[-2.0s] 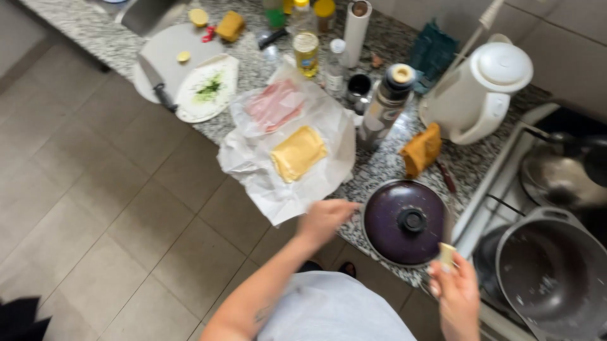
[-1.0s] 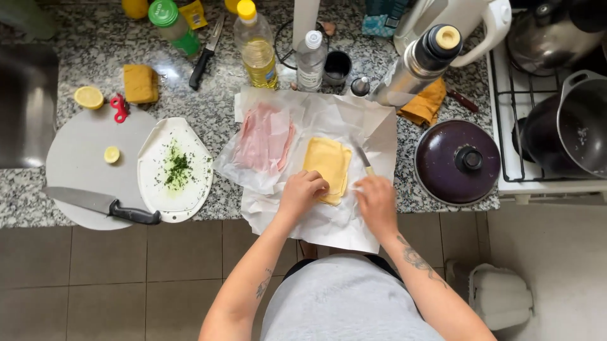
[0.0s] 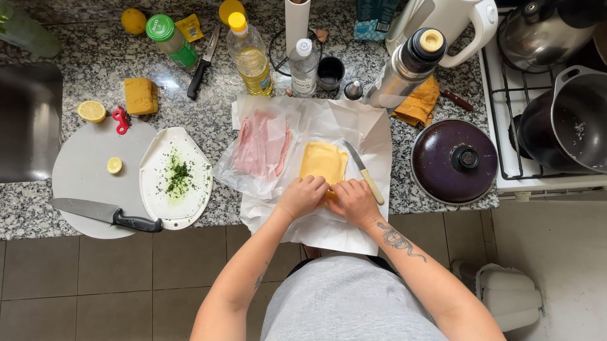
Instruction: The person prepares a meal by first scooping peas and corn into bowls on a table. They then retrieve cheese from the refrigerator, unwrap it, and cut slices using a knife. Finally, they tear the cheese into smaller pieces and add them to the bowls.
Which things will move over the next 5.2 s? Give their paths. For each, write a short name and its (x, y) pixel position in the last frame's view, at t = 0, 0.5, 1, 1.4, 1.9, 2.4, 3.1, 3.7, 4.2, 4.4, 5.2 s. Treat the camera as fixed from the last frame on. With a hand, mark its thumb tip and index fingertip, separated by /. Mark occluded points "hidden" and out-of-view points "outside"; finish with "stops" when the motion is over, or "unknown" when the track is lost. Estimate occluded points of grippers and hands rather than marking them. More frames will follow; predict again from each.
yellow cheese slice: (323, 169) (325, 165) (324, 164) (325, 161) (326, 155) (331, 148) (282, 175) (268, 169) stops
left hand: (323, 194)/(321, 190) (315, 179)/(317, 175) (318, 179)/(317, 177) (319, 177)/(318, 173) (322, 166)/(322, 160) (326, 150)/(325, 147) (271, 176)/(271, 172) (268, 177)/(264, 166) (277, 187)/(267, 167) (279, 183)/(267, 164) (314, 164)/(309, 157)
right hand: (331, 196)/(334, 190) (335, 184)/(333, 176) (334, 182)/(335, 173) (332, 179)/(332, 171) (334, 165)/(334, 160) (336, 157)/(334, 142) (286, 181)/(281, 168) (272, 165)/(274, 162) (335, 162)/(333, 157) (335, 163)/(336, 157) (335, 163)/(338, 155)

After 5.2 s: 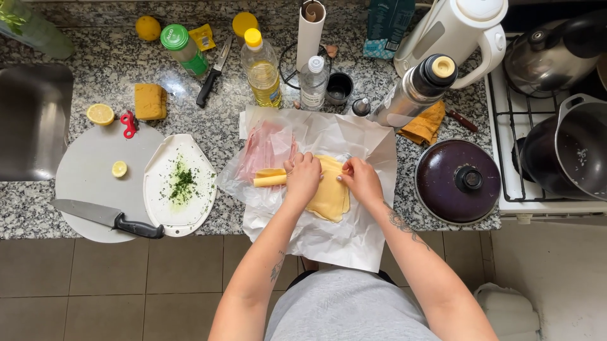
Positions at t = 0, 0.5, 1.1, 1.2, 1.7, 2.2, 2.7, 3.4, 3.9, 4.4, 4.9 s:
yellow cheese slice: (270, 178) (270, 178) (270, 178) (270, 178) (270, 178) (270, 178) (270, 178) (270, 178) (278, 180) (280, 170) (304, 188)
yellow cheese slice: (329, 186) (329, 180) (328, 185) (328, 183) (328, 184) (329, 177) (328, 171) (325, 166) (281, 174) (283, 165) (308, 184)
left hand: (320, 177)/(315, 170) (327, 197)/(329, 195) (320, 204)/(321, 203) (323, 208)/(323, 204) (324, 204)/(322, 201) (325, 197)/(323, 193) (325, 184)/(324, 181) (319, 176)/(317, 164) (275, 187)/(272, 175) (280, 176)/(280, 168) (317, 195)/(306, 177)
right hand: (341, 178)/(345, 169) (342, 198)/(340, 194) (341, 208)/(340, 204) (337, 209)/(337, 203) (337, 206)/(336, 201) (335, 197)/(336, 193) (333, 188)/(334, 183) (336, 175)/(336, 166) (338, 169)/(338, 162) (322, 187)/(323, 177) (312, 196)/(317, 187)

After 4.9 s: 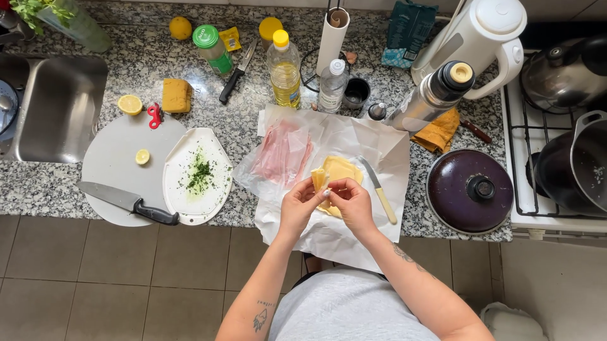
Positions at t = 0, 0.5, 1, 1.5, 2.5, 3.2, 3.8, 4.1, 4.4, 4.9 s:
small knife with cream handle: (378, 189) (378, 186) (239, 261) outside outside outside outside outside outside outside
yellow cheese slice: (318, 184) (303, 200) outside outside outside outside outside outside outside outside
yellow cheese slice: (322, 181) (307, 199) outside outside outside outside outside outside outside outside
left hand: (330, 192)/(319, 174) (300, 197)/(299, 186) outside outside outside outside outside outside outside outside
right hand: (324, 193)/(329, 185) (379, 202)/(386, 190) (262, 263)/(264, 258) outside outside outside outside outside outside outside

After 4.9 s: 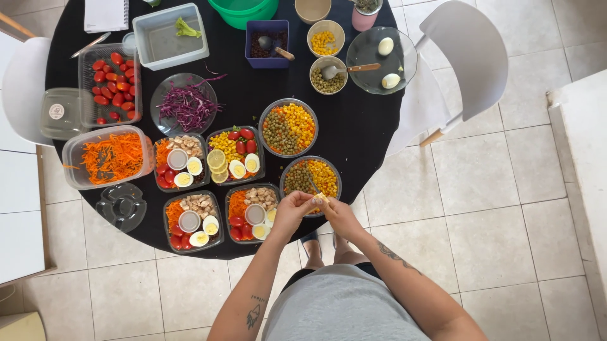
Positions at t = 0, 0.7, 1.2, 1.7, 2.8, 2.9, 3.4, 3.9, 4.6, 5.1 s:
left hand: (319, 199)/(315, 196) (315, 196)/(311, 194) (312, 196)/(309, 193) (315, 197)/(312, 192) (308, 192)/(305, 190) (309, 192)/(306, 188) (307, 196)/(303, 192) (313, 198)/(309, 193) stops

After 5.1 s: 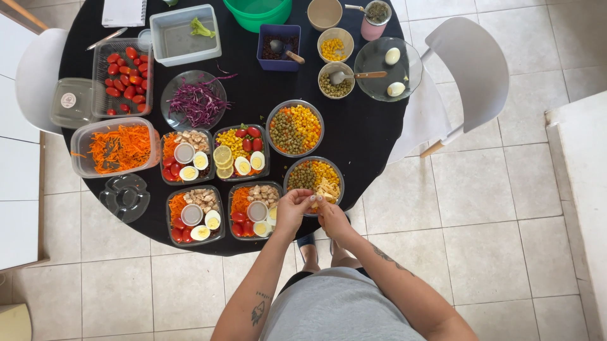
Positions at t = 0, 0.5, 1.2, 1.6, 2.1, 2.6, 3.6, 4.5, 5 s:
small knife with cream handle: (316, 199) (317, 199) (320, 201) (317, 193) (313, 194) (325, 211) (341, 187) (333, 194) (340, 190)
right hand: (318, 193)/(322, 217) (315, 196)/(317, 217) (321, 193)/(325, 215) (311, 196)/(321, 214) (314, 197)/(317, 216) (326, 193)/(321, 218) (338, 201)/(336, 189) (331, 210)/(334, 202) (339, 200)/(338, 193)

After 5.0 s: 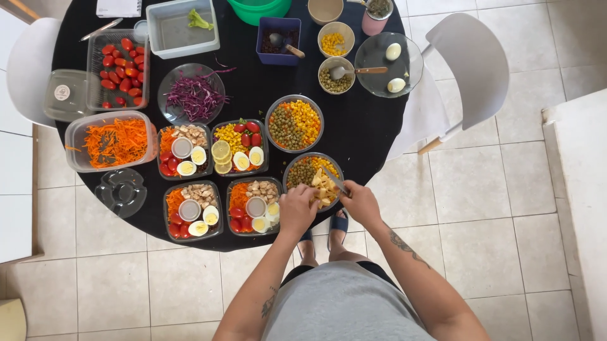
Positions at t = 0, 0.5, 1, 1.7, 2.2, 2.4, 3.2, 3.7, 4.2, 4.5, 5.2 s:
small knife with cream handle: (340, 185) (335, 177) (331, 176) (335, 183) (344, 165) (253, 223) outside outside outside outside outside
left hand: (317, 200)/(316, 194) (309, 190)/(308, 178) (306, 186)/(317, 176) (317, 207)/(315, 202) (278, 239)/(272, 236) (226, 338)/(219, 338) outside outside outside outside outside
right hand: (339, 195)/(338, 188) (335, 186)/(332, 178) (334, 188)/(335, 179) (336, 195)/(337, 186) (348, 184)/(346, 174) (262, 234)/(255, 228) outside outside outside outside outside

